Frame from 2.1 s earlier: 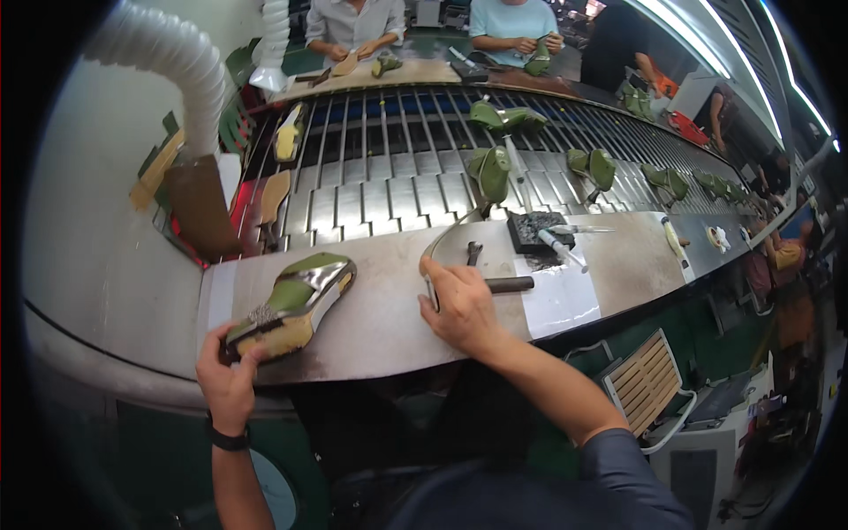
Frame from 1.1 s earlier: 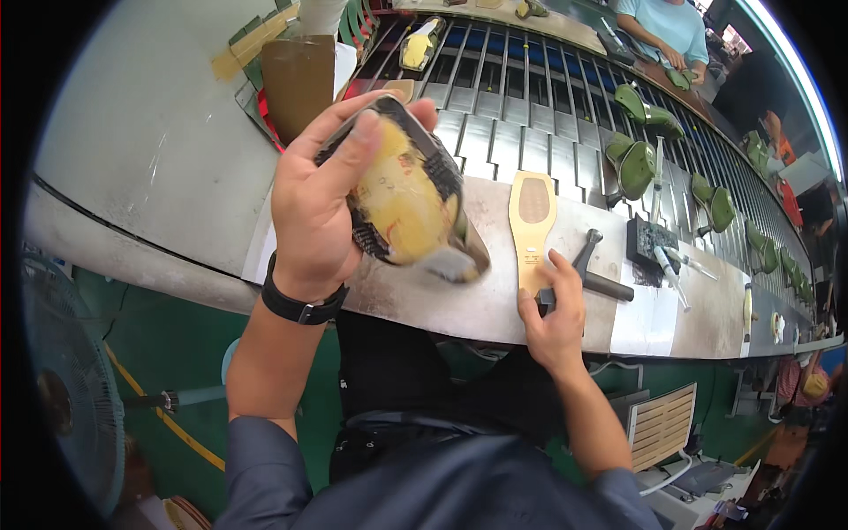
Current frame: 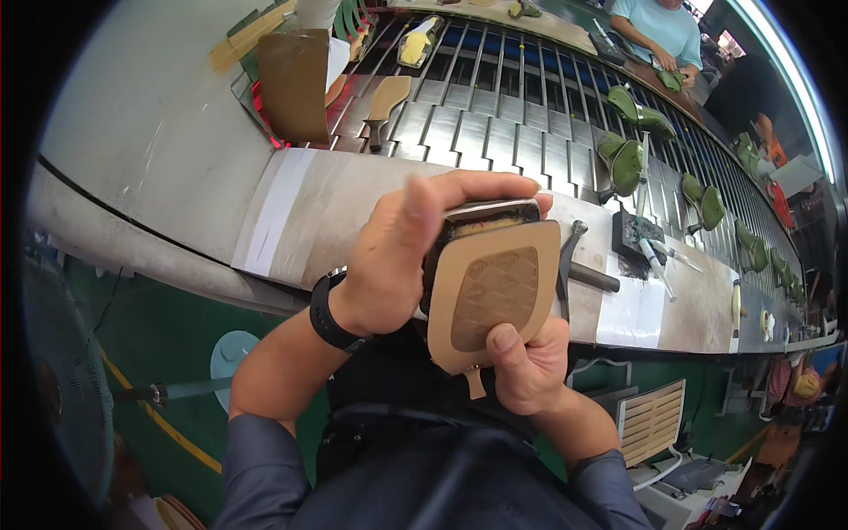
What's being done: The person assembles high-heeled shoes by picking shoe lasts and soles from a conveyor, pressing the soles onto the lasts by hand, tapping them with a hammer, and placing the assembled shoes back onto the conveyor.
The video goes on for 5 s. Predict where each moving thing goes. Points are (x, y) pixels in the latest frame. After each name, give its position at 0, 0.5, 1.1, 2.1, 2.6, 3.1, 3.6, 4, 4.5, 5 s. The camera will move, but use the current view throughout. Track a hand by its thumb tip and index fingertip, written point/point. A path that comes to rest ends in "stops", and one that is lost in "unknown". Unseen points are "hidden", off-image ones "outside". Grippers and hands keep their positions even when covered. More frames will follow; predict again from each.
green shoe last with silver straps: (480, 225) (455, 221) (451, 218) (429, 238) (448, 250) (438, 248) (443, 233) (393, 257) (375, 277) (368, 274)
tan sole with heel: (493, 298) (476, 293) (472, 292) (483, 279) (517, 241) (506, 233) (502, 229) (427, 301) (356, 330) (327, 317)
left hand: (457, 189)/(516, 166) (485, 296)/(513, 181) (476, 291)/(507, 178) (472, 266)/(516, 171) (468, 124)/(524, 120) (443, 121)/(506, 115) (457, 184)/(481, 101) (348, 266)/(420, 202) (325, 261)/(321, 246) (332, 269)/(317, 243)
right hand: (491, 322)/(468, 342) (484, 330)/(455, 318) (472, 334)/(448, 307) (492, 308)/(460, 291) (541, 222)/(494, 230) (536, 217)/(487, 214) (521, 227)/(485, 224) (464, 320)/(471, 328) (384, 342)/(409, 348) (360, 331)/(385, 335)

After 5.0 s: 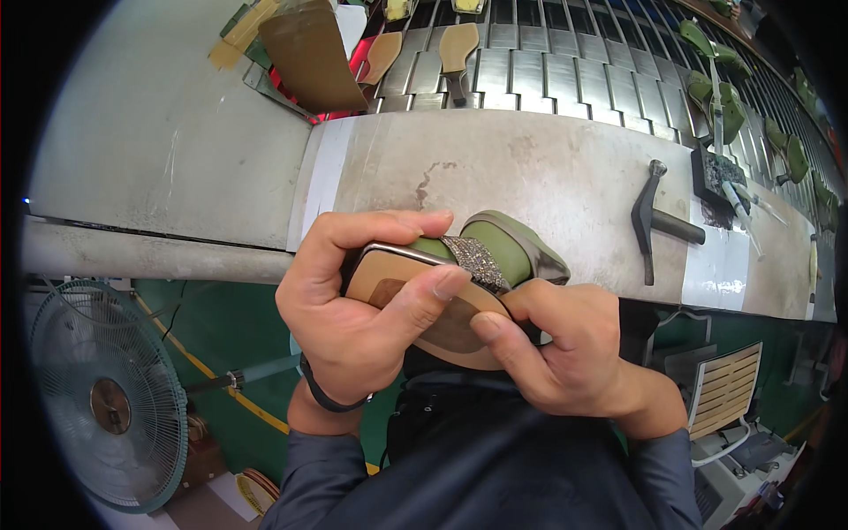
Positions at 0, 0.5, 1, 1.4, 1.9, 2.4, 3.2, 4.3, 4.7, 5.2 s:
green shoe last with silver straps: (484, 254) (529, 193) (534, 185) (512, 206) (522, 245) (519, 233) (543, 230) (550, 233) stops
tan sole with heel: (437, 311) (509, 256) (521, 240) (522, 251) (546, 275) (543, 265) (576, 246) (584, 248) stops
left hand: (440, 256)/(415, 225) (492, 254)/(488, 206) (505, 244)/(502, 219) (596, 158)/(581, 121) (558, 182)/(567, 160) (505, 121)/(561, 168) (574, 98)/(590, 131) (587, 116)/(588, 131) (591, 116)/(593, 131) (588, 123)/(582, 140)
right hand: (475, 320)/(504, 322) (541, 252)/(554, 235) (545, 243)/(553, 229) (633, 221)/(619, 197) (562, 234)/(560, 194) (556, 224)/(553, 195) (574, 159)/(608, 163) (578, 203)/(602, 224) (573, 185)/(593, 198) (568, 198)/(585, 168)

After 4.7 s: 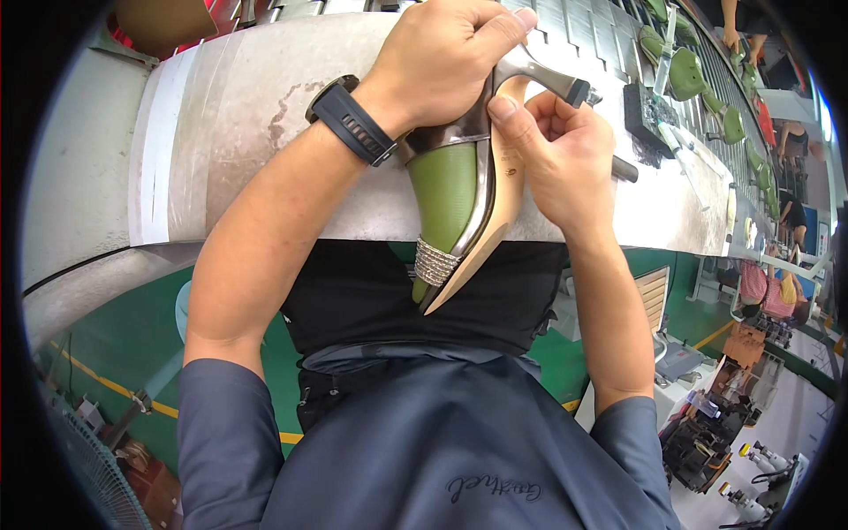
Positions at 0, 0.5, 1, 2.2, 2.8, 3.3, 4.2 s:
green shoe last with silver straps: (450, 172) (450, 173) (445, 139) (432, 157) (464, 126) (485, 112) (509, 103)
tan sole with heel: (501, 192) (499, 193) (453, 178) (432, 223) (466, 172) (475, 158) (535, 104)
left hand: (526, 19)/(518, 40) (519, 28)/(500, 51) (428, 226)/(388, 121) (447, 253)/(421, 183) (461, 193)/(440, 115) (459, 155)/(443, 130) (514, 133)/(557, 45)
right hand: (485, 106)/(507, 124) (479, 124)/(497, 86) (488, 173)/(507, 93) (474, 203)/(476, 138) (522, 152)/(519, 68) (507, 140)/(517, 64) (610, 135)/(599, 111)

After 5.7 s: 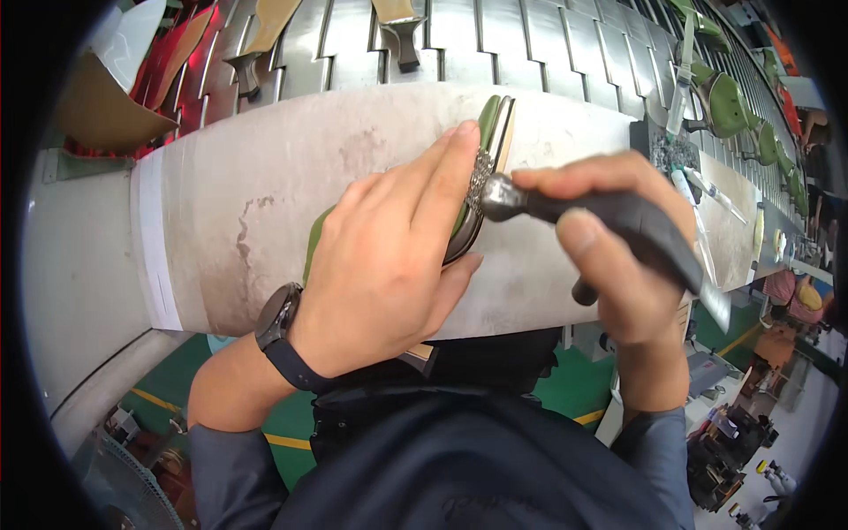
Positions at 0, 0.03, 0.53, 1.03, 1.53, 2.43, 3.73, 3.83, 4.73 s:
green shoe last with silver straps: (457, 212) (458, 214) (447, 228) (437, 217) (437, 218) (387, 184) (334, 262) (331, 261) (333, 269)
tan sole with heel: (498, 166) (501, 164) (473, 237) (457, 260) (451, 263) (440, 163) (399, 272) (402, 276) (387, 269)
black cobbler's hammer: (610, 225) (610, 239) (519, 376) (471, 378) (461, 396) (595, 166) (511, 379) (512, 374) (474, 474)
left hand: (451, 250)/(474, 115) (452, 249)/(475, 114) (448, 265)/(457, 131) (421, 240)/(421, 170) (421, 230)/(422, 166) (441, 211)/(400, 68) (441, 334)/(369, 331) (435, 331)/(369, 327) (401, 337)/(381, 332)
right hand: (566, 210)/(551, 173) (559, 242)/(549, 197) (466, 343)/(487, 299) (437, 365)/(445, 328) (422, 363)/(427, 334) (562, 114)/(547, 114) (478, 360)/(471, 329) (484, 357)/(476, 325) (437, 457)/(425, 438)

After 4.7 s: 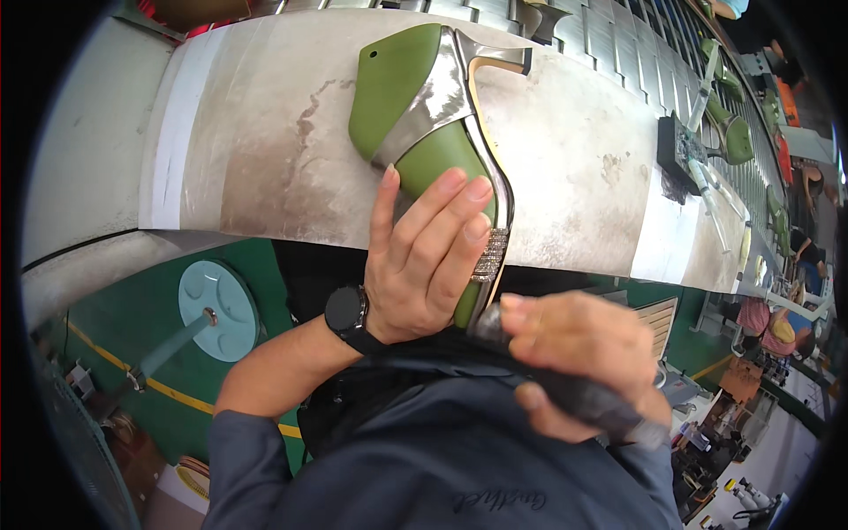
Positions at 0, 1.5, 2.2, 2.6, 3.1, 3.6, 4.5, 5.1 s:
green shoe last with silver straps: (435, 148) (441, 169) (348, 84) (389, 233) (646, 14) (634, 28) (647, 42) (647, 42)
tan sole with heel: (496, 156) (514, 194) (360, 144) (382, 297) (619, 38) (626, 41) (639, 45) hidden
black cobbler's hammer: (570, 384) (586, 93) (602, 166) stops
tan sole with heel: outside outside outside outside outside outside outside (523, 4)
left hand: (477, 243)/(487, 212) (496, 290)/(505, 269) (242, 221)/(270, 166) (233, 239)/(252, 212) (307, 364)/(324, 380) (276, 378)/(314, 373) (301, 174)/(308, 97) outside
right hand: (517, 376)/(519, 342) (530, 61)/(515, 71) (570, 220)/(577, 147) (558, 261)/(480, 219) (657, 24)/(665, 25) (629, 43)/(658, 47) (526, 52)/(528, 49) (507, 89)/(508, 63)

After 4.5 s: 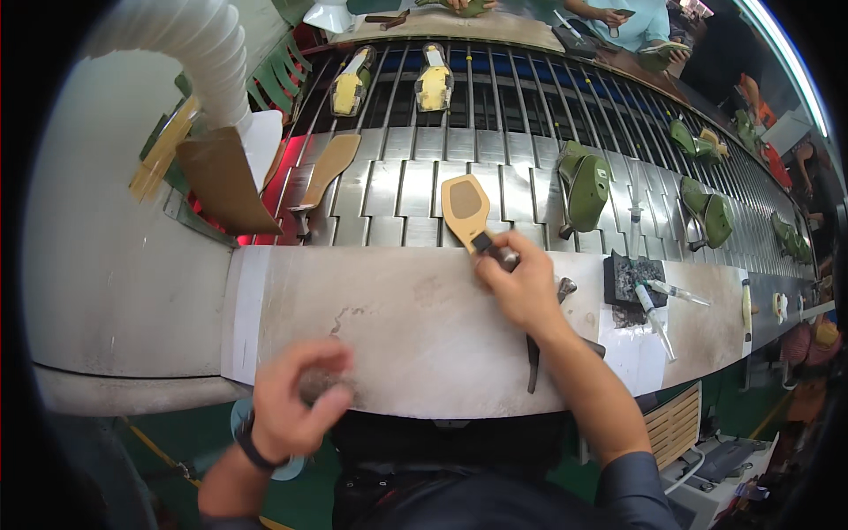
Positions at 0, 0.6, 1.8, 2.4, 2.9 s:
tan sole with heel: (472, 221) (460, 224) (458, 307) (468, 309) (475, 325)
green shoe last with silver straps: (433, 81) (423, 71) (340, 393) (370, 375) (364, 370)
left hand: (340, 387)/(337, 345) (432, 98)/(396, 73) (362, 435)/(365, 432) (410, 447)/(419, 447) (402, 440)/(414, 439)
right hand: (477, 261)/(482, 252) (463, 301)/(464, 277) (459, 333)/(472, 369) (493, 383)/(506, 353) (496, 407)/(500, 389)

